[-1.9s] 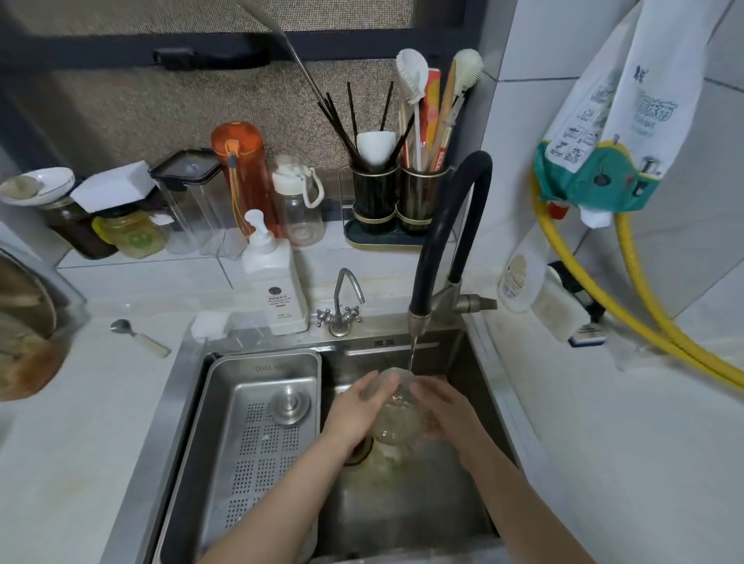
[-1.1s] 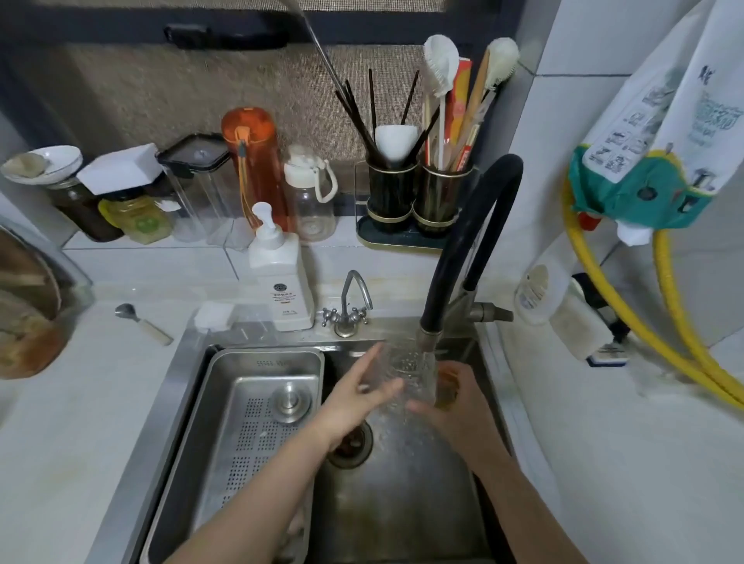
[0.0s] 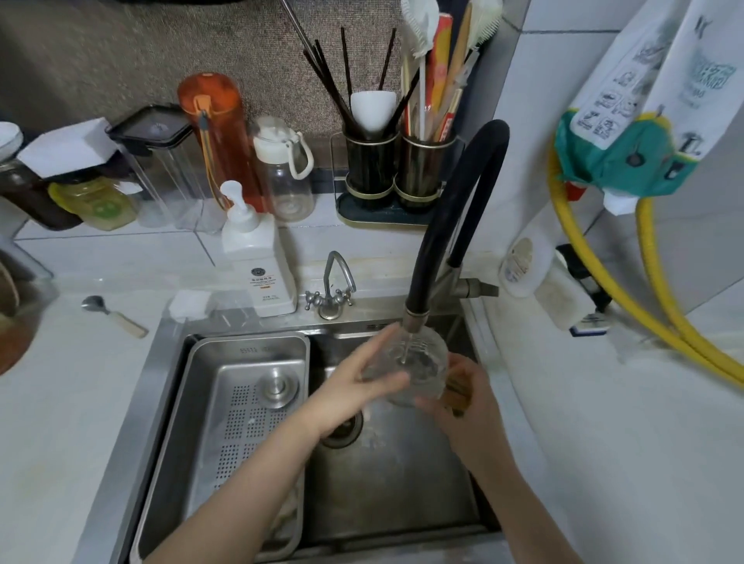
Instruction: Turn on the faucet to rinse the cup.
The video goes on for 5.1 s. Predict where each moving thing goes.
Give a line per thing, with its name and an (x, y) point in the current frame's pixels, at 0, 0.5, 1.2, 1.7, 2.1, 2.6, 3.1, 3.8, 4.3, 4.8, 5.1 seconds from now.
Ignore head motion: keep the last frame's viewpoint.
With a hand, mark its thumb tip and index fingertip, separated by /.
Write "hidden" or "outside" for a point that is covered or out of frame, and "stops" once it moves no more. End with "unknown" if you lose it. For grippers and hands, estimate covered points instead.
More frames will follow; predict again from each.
clear glass cup with amber handle: (410, 366) (397, 377) (419, 367) (392, 340) (392, 362) (393, 381) (383, 392) (420, 384) (381, 364) (397, 362) (434, 361)
left hand: (409, 377)/(401, 321) (390, 387)/(386, 337) (407, 338)/(413, 323) (383, 324)/(377, 299) (395, 365)/(379, 326) (393, 379)/(376, 346) (393, 354)/(370, 347) (425, 391)/(403, 347) (395, 353)/(362, 329) (422, 360)/(386, 329) (434, 327)/(418, 325)
right hand: (414, 402)/(439, 361) (396, 413)/(420, 378) (413, 395)/(434, 375) (394, 360)/(417, 333) (400, 377)/(421, 356) (412, 376)/(418, 378) (402, 382)/(400, 398) (456, 388)/(455, 384) (420, 349)/(414, 346) (422, 343)/(417, 340) (456, 348)/(459, 323)

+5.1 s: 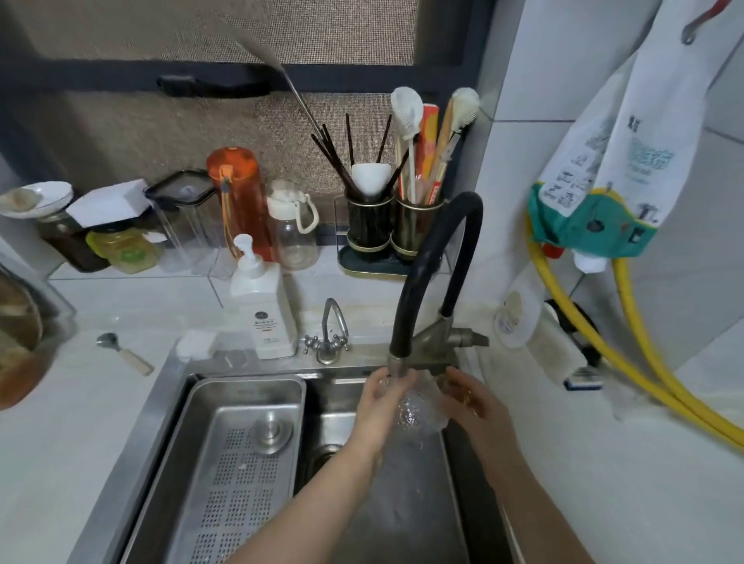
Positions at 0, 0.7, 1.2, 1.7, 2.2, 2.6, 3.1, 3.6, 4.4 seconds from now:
clear glass cup with amber handle: (418, 406) (405, 418) (408, 409) (394, 410) (359, 455) (354, 470) (339, 472) (368, 478) (282, 495)
left hand: (418, 372)/(405, 370) (373, 388)/(417, 420) (384, 381)/(426, 408) (364, 388)/(412, 413) (334, 413)/(362, 446) (358, 462)/(337, 430) (323, 416)/(331, 440) (371, 475)/(341, 428) (290, 508)/(253, 456)
right hand: (440, 394)/(444, 370) (438, 383)/(436, 361) (455, 365)/(457, 349) (446, 379)/(448, 363) (394, 418)/(396, 396) (402, 451)/(392, 447) (357, 474)/(376, 434) (383, 470)/(392, 445) (301, 513)/(308, 450)

